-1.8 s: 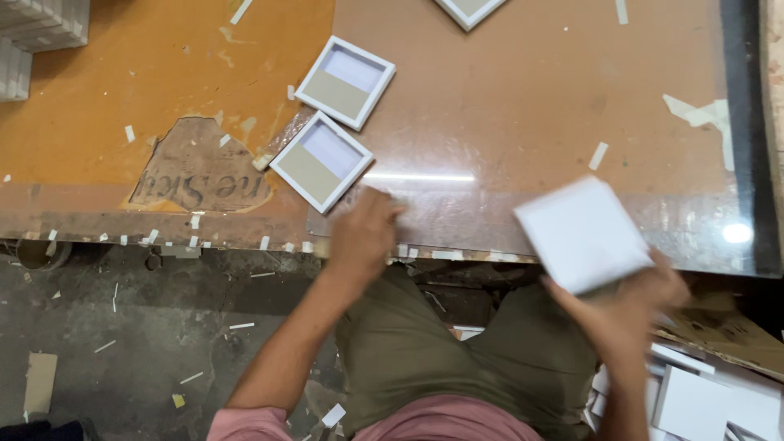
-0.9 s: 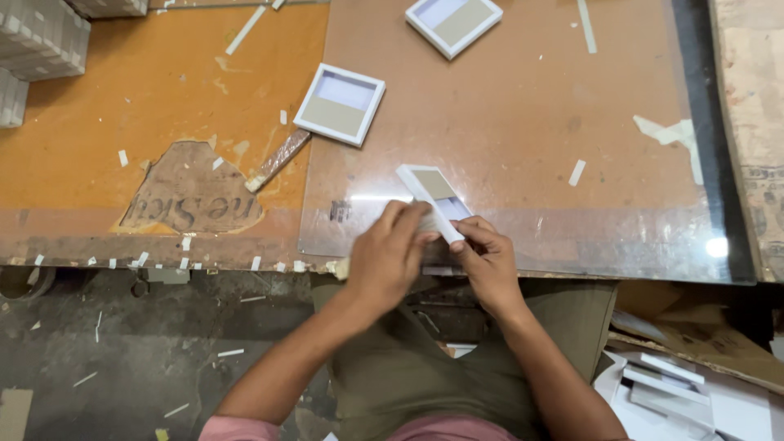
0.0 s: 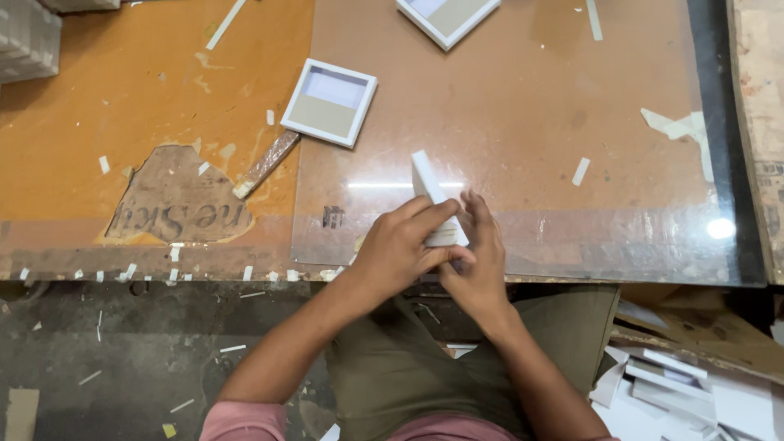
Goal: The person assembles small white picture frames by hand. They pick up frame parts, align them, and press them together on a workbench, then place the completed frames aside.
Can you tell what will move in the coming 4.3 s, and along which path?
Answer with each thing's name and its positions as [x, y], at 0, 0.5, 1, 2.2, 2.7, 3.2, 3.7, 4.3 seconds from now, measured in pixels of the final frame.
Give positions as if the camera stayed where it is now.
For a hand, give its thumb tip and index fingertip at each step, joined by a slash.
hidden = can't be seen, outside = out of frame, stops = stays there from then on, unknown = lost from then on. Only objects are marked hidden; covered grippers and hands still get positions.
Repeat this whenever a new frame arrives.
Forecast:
small white square frame: [431, 196] [439, 208] [423, 206] [428, 222] [463, 201] [467, 194] [474, 190] [464, 193]
flat smoothing stick: [441, 233] [407, 161] [427, 248] [463, 266] [396, 136] [412, 206] [423, 179] [387, 250]
left hand: [470, 258]/[460, 200] [413, 172]/[423, 153] [468, 261]/[454, 214] [457, 284]/[453, 254] [389, 145]/[400, 129] [451, 222]/[463, 206] [482, 171]/[492, 161] [424, 256]/[432, 244]
right hand: [439, 250]/[469, 196] [436, 227]/[445, 189] [432, 302]/[433, 229] [435, 275]/[437, 220] [463, 230]/[532, 185] [454, 246]/[531, 183] [460, 242]/[538, 179] [469, 249]/[488, 199]

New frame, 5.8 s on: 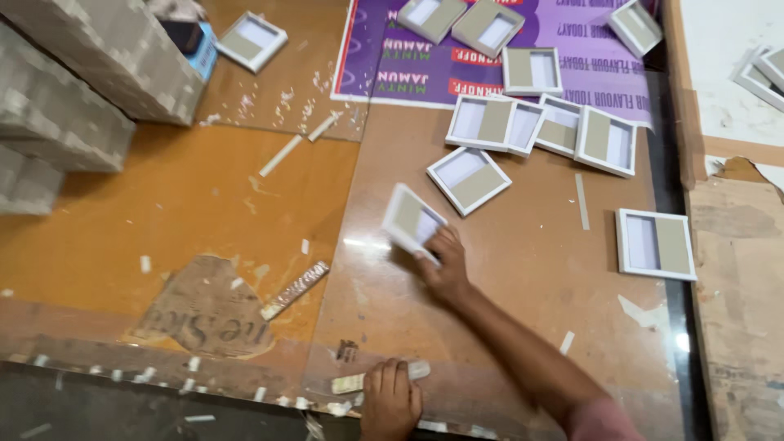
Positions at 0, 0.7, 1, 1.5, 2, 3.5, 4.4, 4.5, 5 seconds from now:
small white square frame: [415, 224] [460, 338] [466, 319] [451, 324] [456, 335] [456, 378] [434, 358] [446, 366] [477, 337]
flat smoothing stick: [380, 377] [438, 304] [462, 349] [413, 258] [475, 384] [422, 309] [487, 413] [468, 374] [431, 293]
left hand: [414, 380]/[405, 361] [436, 307]/[446, 290] [469, 362]/[471, 327] [433, 264]/[424, 266] [484, 408]/[477, 356] [434, 331]/[430, 311] [481, 420]/[479, 398] [463, 386]/[464, 363] [480, 301]/[487, 293]
right hand: [418, 254]/[428, 255] [470, 374]/[460, 356] [455, 388]/[455, 351] [450, 352]/[458, 321] [452, 402]/[466, 338] [467, 404]/[466, 366] [463, 410]/[451, 395] [464, 408]/[455, 384] [456, 392]/[534, 336]

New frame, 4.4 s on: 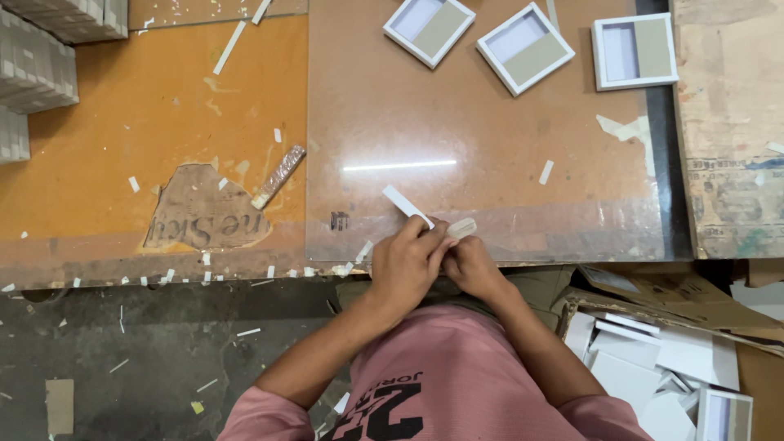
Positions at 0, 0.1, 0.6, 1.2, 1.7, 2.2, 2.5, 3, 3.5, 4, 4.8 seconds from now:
small white square frame: [409, 208] [421, 213] [451, 187] [446, 186] [605, 307] hidden hidden hidden hidden hidden hidden
small white square frame: [526, 49] [526, 49] [526, 49] [526, 49] [526, 49] [531, 53] [488, 128] [483, 178] [467, 175] [446, 187] [461, 172]
flat smoothing stick: [453, 232] [434, 206] [399, 155] [431, 213] [404, 165] [407, 166] [419, 165] [479, 182] [463, 198] [411, 126] [455, 216]
left hand: [449, 238]/[445, 222] [431, 217]/[430, 199] [447, 151]/[452, 143] [424, 217]/[432, 210] [406, 172]/[405, 159] [409, 179]/[406, 170] [415, 174]/[416, 161] [466, 188]/[486, 164] [455, 206]/[465, 183] [419, 136]/[419, 119] [455, 227]/[457, 208]
right hand: [449, 253]/[437, 242] [449, 250]/[437, 231] [440, 239]/[504, 174] [441, 232]/[492, 179] [571, 341]/[661, 313] [494, 109]/[520, 58] [474, 166]/[495, 146] [483, 214]/[465, 184] [455, 227]/[458, 195] [448, 225]/[444, 211] [463, 226]/[454, 196]

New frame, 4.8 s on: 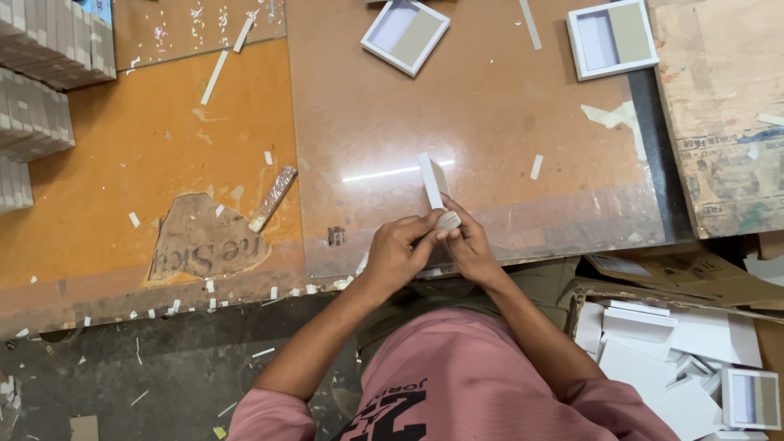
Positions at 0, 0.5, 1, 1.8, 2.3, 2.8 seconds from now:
small white square frame: [434, 186] [441, 197] [450, 200] [432, 199] [413, 204] [409, 209]
flat smoothing stick: [441, 223] [406, 159] [448, 238] [396, 154] [358, 202] [392, 263]
left hand: [442, 234]/[443, 215] [416, 157]/[419, 144] [446, 245]/[452, 223] [392, 166]/[396, 151] [370, 192]/[376, 180] [392, 267]/[398, 253]
right hand: [452, 231]/[441, 200] [447, 240]/[438, 218] [441, 249]/[463, 208] [427, 245]/[431, 212] [412, 240]/[407, 231] [410, 243]/[413, 230]

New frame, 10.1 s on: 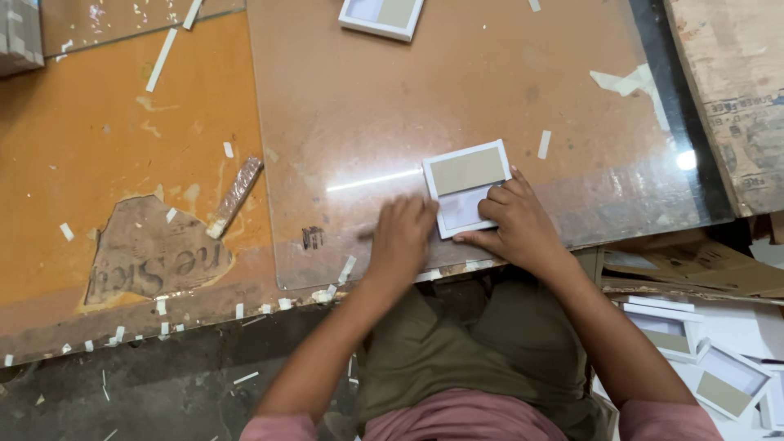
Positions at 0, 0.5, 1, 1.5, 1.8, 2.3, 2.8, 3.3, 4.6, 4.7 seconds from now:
small white square frame: [472, 187] [455, 180] [416, 184] [413, 189] [425, 182] [431, 187] [437, 185] [408, 182] [402, 195] [422, 190]
flat smoothing stick: [392, 225] [391, 227] [390, 189] [381, 215] [362, 212] [377, 223] [383, 264] [351, 197] [317, 222] [361, 222]
left hand: [419, 229]/[434, 202] [381, 256]/[384, 223] [398, 189]/[409, 167] [390, 215]/[404, 197] [370, 215]/[382, 197] [383, 214]/[393, 193] [389, 265]/[406, 243] [370, 200]/[386, 182] [323, 240]/[313, 214] [349, 241]/[346, 210]
right hand: [459, 243]/[486, 222] [428, 219]/[461, 188] [430, 247]/[460, 221] [425, 247]/[453, 220] [423, 244]/[453, 216] [427, 237]/[427, 180] [430, 238]/[420, 192] [429, 236]/[414, 207] [417, 241]/[410, 229] [422, 215]/[411, 212]

